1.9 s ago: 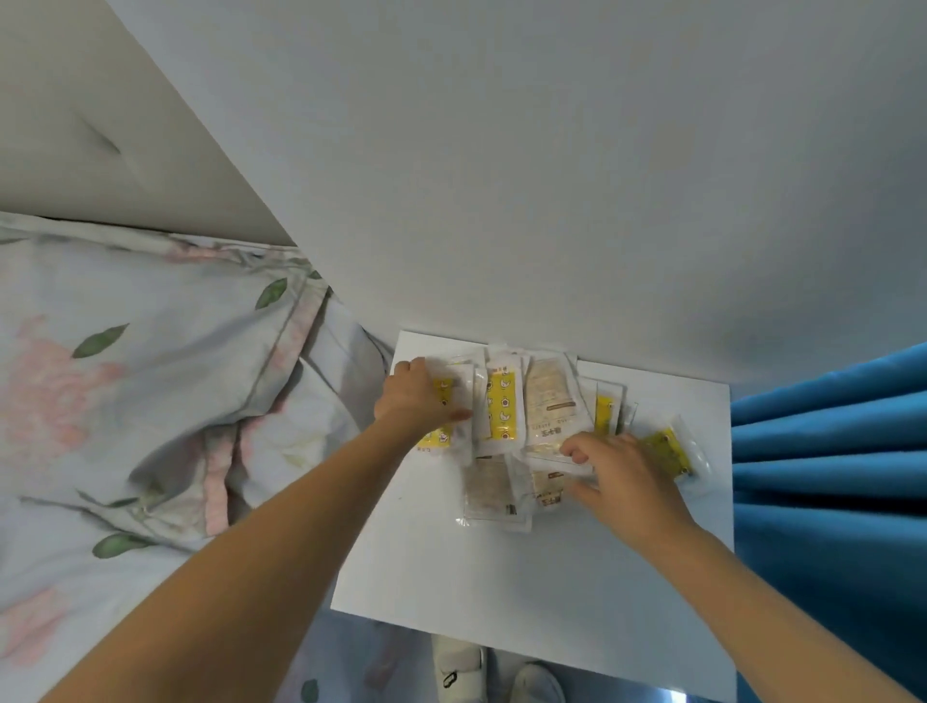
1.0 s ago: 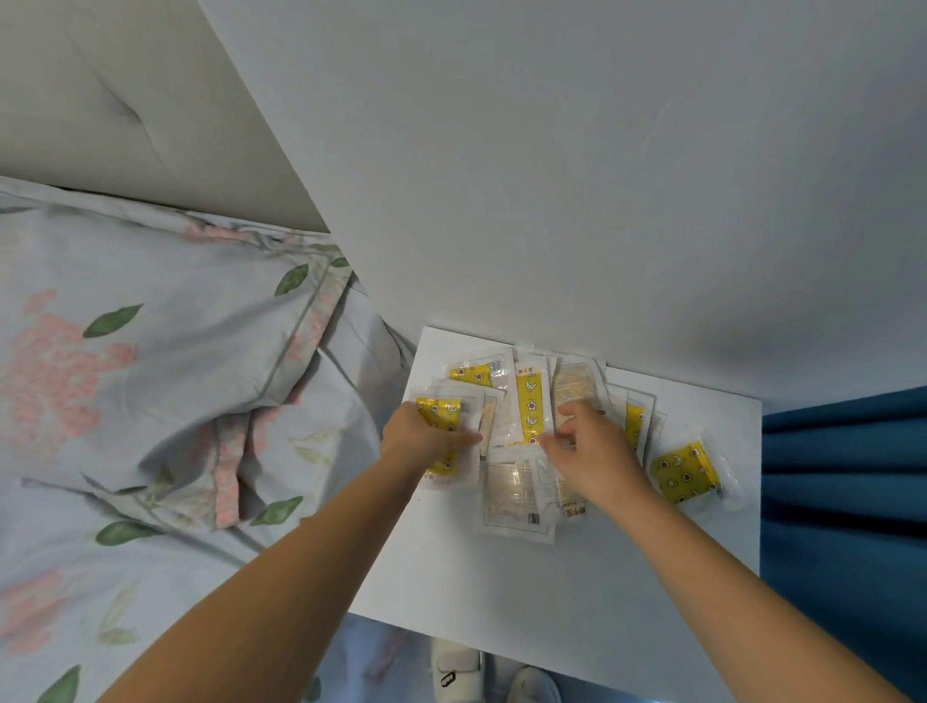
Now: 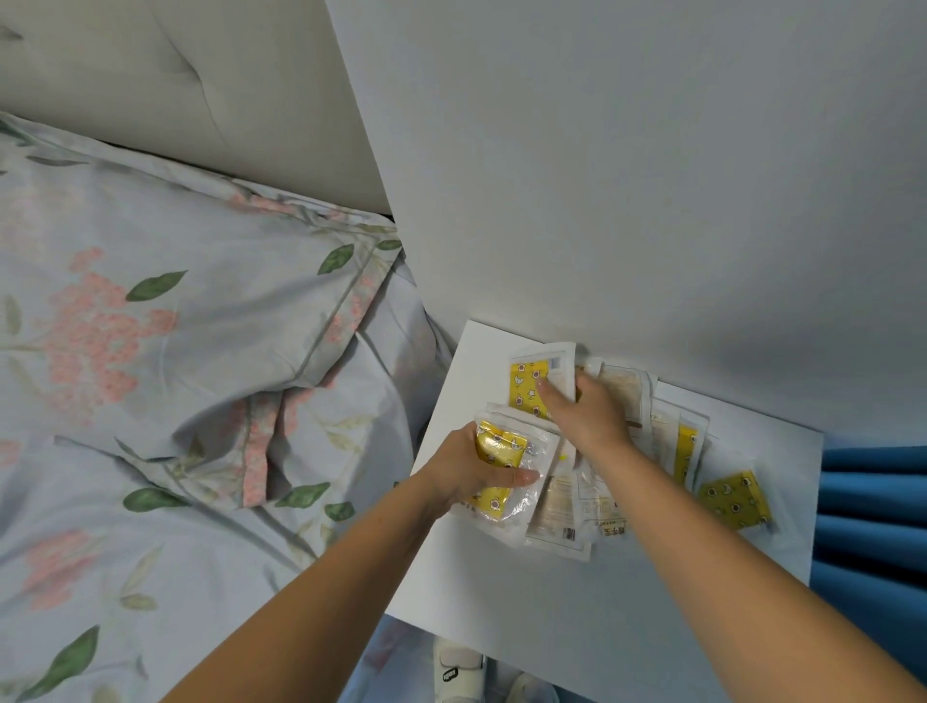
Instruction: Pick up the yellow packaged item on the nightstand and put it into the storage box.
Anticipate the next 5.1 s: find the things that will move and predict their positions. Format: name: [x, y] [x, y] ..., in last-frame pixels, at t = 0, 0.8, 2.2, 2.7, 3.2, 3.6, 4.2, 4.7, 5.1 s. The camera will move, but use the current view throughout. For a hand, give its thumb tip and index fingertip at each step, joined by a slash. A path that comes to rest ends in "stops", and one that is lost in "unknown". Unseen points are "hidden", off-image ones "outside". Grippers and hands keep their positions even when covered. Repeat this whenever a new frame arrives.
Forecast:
stack of yellow patterned packets: [505, 471] [445, 514] hidden hidden hidden hidden hidden hidden hidden
stack of yellow patterned packets: [540, 384] [526, 470] hidden hidden hidden hidden hidden hidden hidden
left hand: [537, 476]/[523, 440] [476, 507]/[465, 479] unknown
right hand: [537, 378]/[543, 381] [514, 474]/[510, 443] unknown

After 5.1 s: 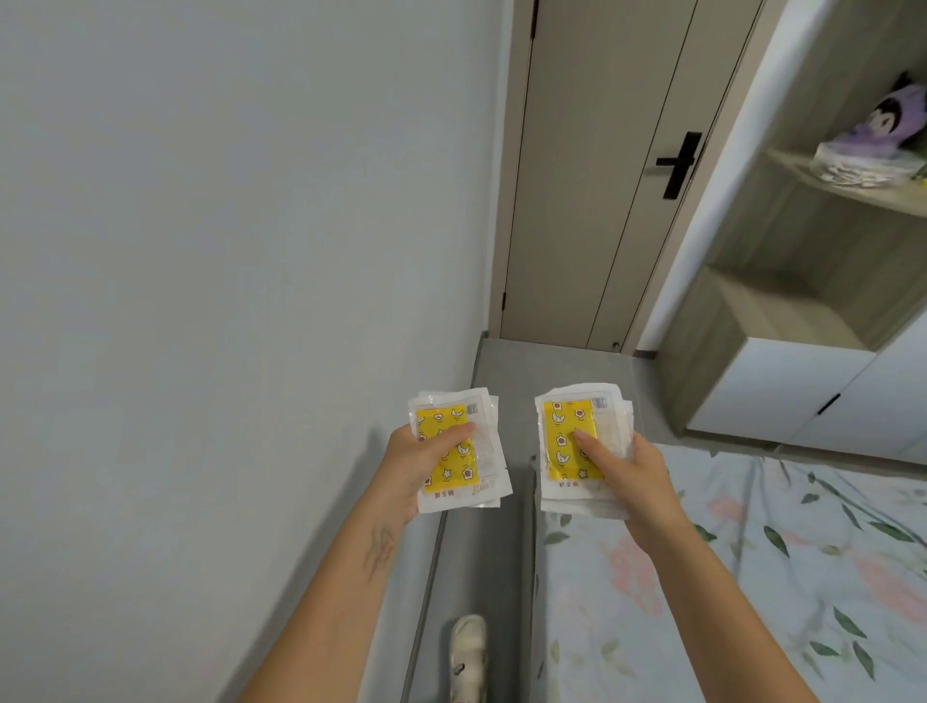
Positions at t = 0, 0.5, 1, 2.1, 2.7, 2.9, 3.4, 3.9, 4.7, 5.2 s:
stack of yellow patterned packets: [458, 449] [501, 277] [551, 198] [774, 128] [822, 133] [812, 128] [868, 126] [873, 161] [872, 146] [872, 146]
stack of yellow patterned packets: [582, 446] [578, 247] [609, 168] [818, 103] [870, 113] [854, 125] [860, 105] stops
left hand: [474, 428]/[468, 424] [513, 259]/[509, 261] [560, 188]/[559, 189] [790, 128]/[788, 130] [827, 130]/[829, 128] [817, 123]/[819, 122] [874, 125]/[877, 125] [852, 147]/[844, 157] [859, 138]/[850, 151] [903, 161]/[911, 172]
right hand: [575, 431]/[578, 424] [576, 264]/[579, 265] [607, 190]/[609, 189] [831, 129]/[835, 130] [858, 136]/[866, 143] [837, 142]/[845, 154] [874, 120]/[870, 129] [877, 153]/[891, 155] [896, 143]/[899, 152] outside

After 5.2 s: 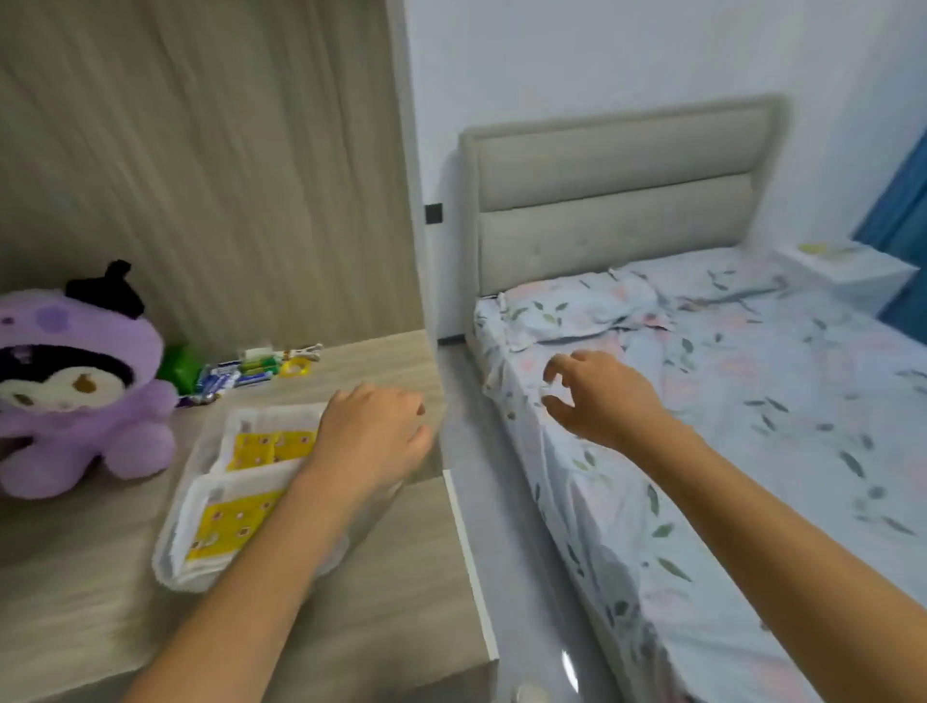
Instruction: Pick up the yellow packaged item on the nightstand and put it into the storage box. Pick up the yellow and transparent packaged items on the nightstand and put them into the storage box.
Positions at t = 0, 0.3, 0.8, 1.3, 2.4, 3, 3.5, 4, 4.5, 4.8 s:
left hand: [432, 420]/[422, 408] [710, 508]/[691, 494] outside unknown
right hand: [539, 388]/[542, 365] [924, 567]/outside unknown

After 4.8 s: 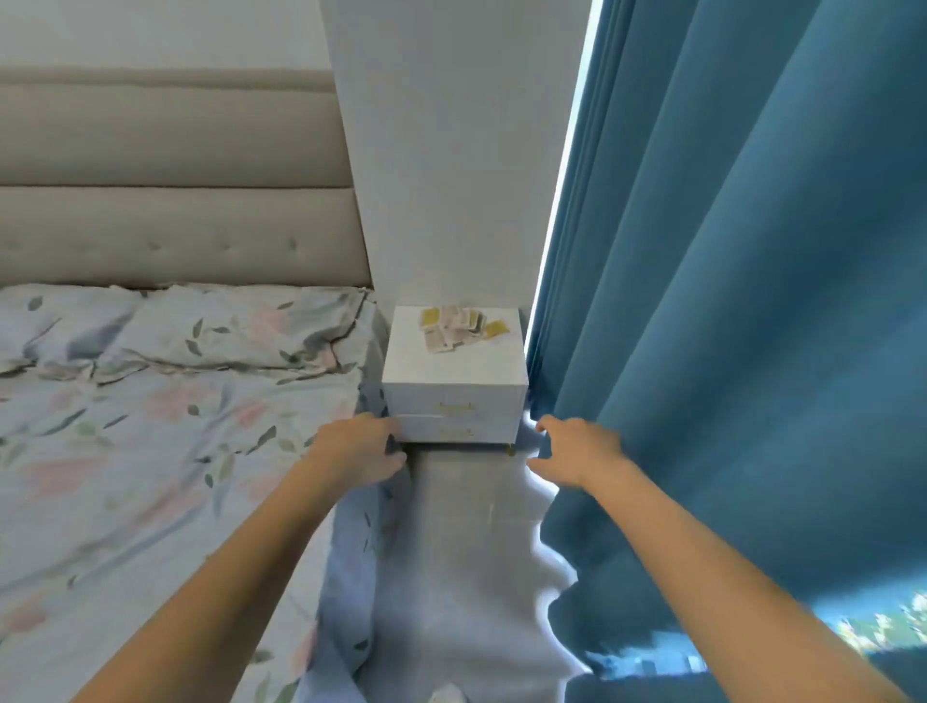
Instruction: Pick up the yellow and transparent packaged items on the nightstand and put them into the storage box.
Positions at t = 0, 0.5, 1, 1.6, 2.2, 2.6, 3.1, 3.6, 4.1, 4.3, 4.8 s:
bunch of yellow and clear packets: [430, 316] [430, 316] [430, 316] [431, 310] [443, 315] [446, 308] [441, 302] [406, 295] [344, 296] [279, 349] outside
bunch of clear swab packets with yellow packet: [466, 319] [466, 319] [466, 319] [465, 318] [460, 318] [457, 317] [455, 308] [429, 292] [373, 280] [307, 313] outside
left hand: [403, 449]/[400, 431] [416, 291]/[413, 286] [429, 279]/[427, 282] [452, 299]/[418, 313] [451, 312]/[435, 312] [448, 300]/[450, 310] [443, 290]/[438, 294] [411, 279]/[403, 285] [348, 269]/[327, 277] [277, 320]/[253, 327] outside
right hand: [533, 454]/[537, 424] [488, 293]/[494, 283] [468, 276]/[471, 279] [458, 312]/[469, 315] [453, 310]/[461, 311] [452, 305]/[455, 301] [446, 299]/[450, 294] [421, 287]/[418, 279] [366, 274]/[353, 269] [306, 312]/[285, 305] outside

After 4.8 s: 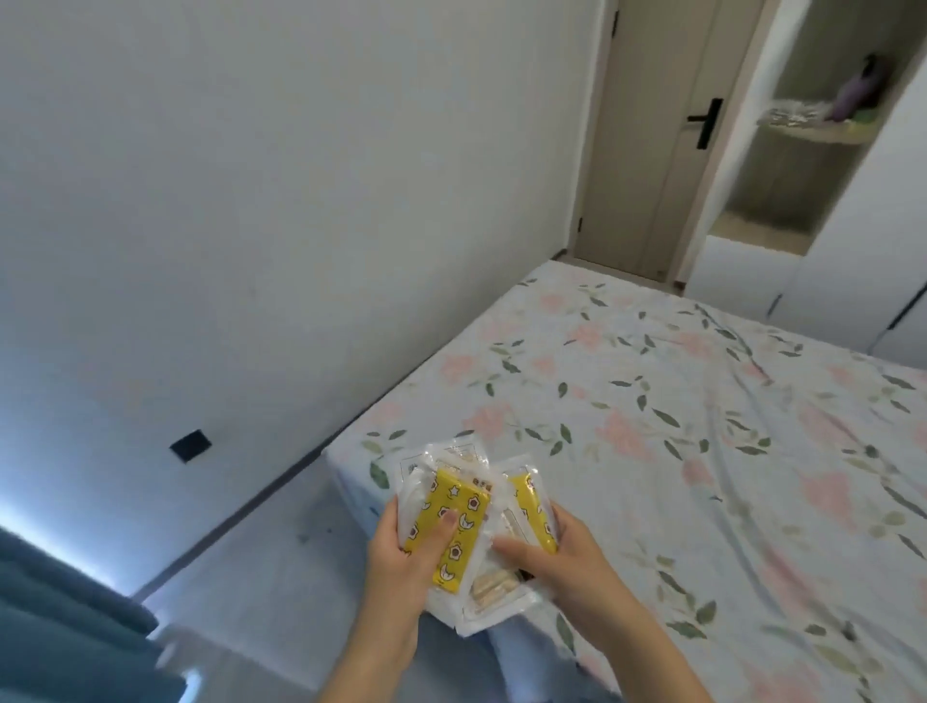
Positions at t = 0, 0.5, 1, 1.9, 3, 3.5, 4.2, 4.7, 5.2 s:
bunch of yellow and clear packets: [449, 526] [251, 384] [226, 271] [336, 193] [495, 134] [550, 121] [631, 108] [701, 97] [772, 88]
bunch of clear swab packets with yellow packet: [516, 539] [305, 390] [263, 279] [354, 203] [506, 138] [560, 125] [636, 109] [702, 93] [780, 82]
left hand: [465, 518]/[444, 488] [263, 381]/[253, 375] [237, 271]/[229, 269] [343, 190]/[345, 190] [498, 132]/[498, 132] [554, 118]/[554, 118] [634, 104]/[635, 104] [703, 90]/[707, 90] [775, 81]/[777, 80]
right hand: [494, 549]/[497, 519] [285, 394]/[295, 385] [250, 278]/[257, 276] [345, 201]/[355, 202] [501, 137]/[505, 138] [556, 124]/[560, 126] [633, 109]/[637, 111] [698, 93]/[706, 97] [771, 87]/[782, 88]

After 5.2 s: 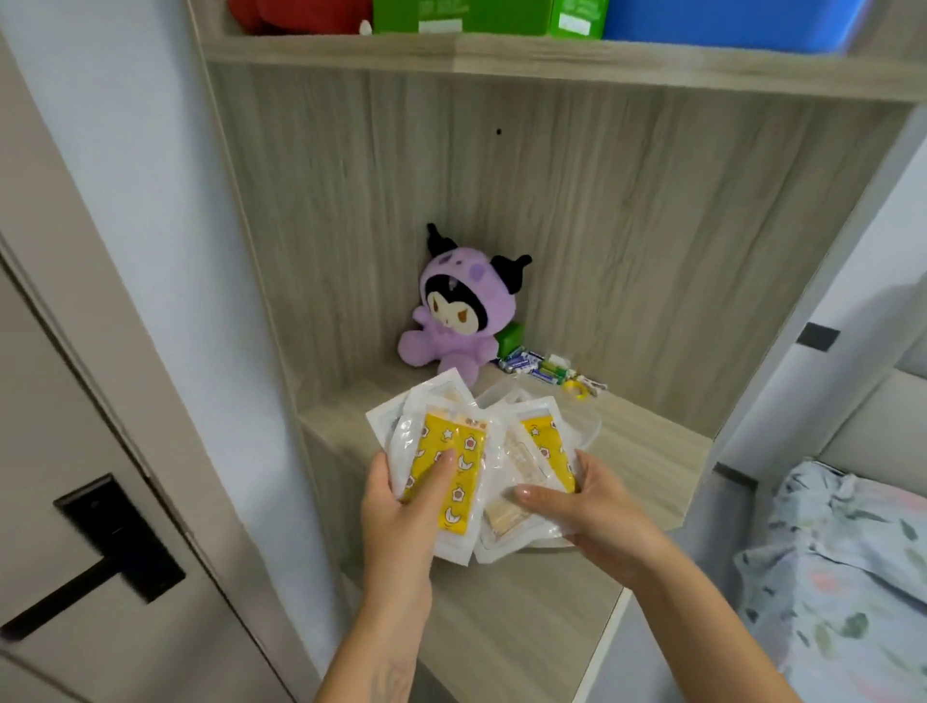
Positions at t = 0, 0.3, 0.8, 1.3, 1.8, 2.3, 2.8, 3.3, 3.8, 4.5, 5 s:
bunch of yellow and clear packets: [439, 464] [474, 415] [461, 380] [483, 396] [499, 380] [562, 358] [553, 374] [547, 403] [549, 407] [557, 408] [557, 408]
bunch of clear swab packets with yellow packet: [527, 473] [559, 404] [566, 357] [546, 390] [564, 398] stops
left hand: [455, 454]/[431, 432] [482, 409]/[462, 394] [465, 376]/[458, 368] [490, 391]/[479, 388] [489, 369]/[489, 369] [521, 414]/[526, 428] [527, 422]/[535, 413] [538, 428]/[527, 418] [535, 411]/[518, 411] [530, 394]/[537, 368] [674, 462]/[661, 465]
right hand: [508, 501]/[507, 461] [557, 422]/[555, 404] [580, 363]/[589, 351] [552, 395]/[554, 377] [547, 356]/[556, 367] [563, 360]/[576, 339] [549, 374]/[561, 366] [530, 402]/[539, 385] [559, 409]/[576, 419] [571, 403]/[567, 380] [774, 530]/[779, 550]

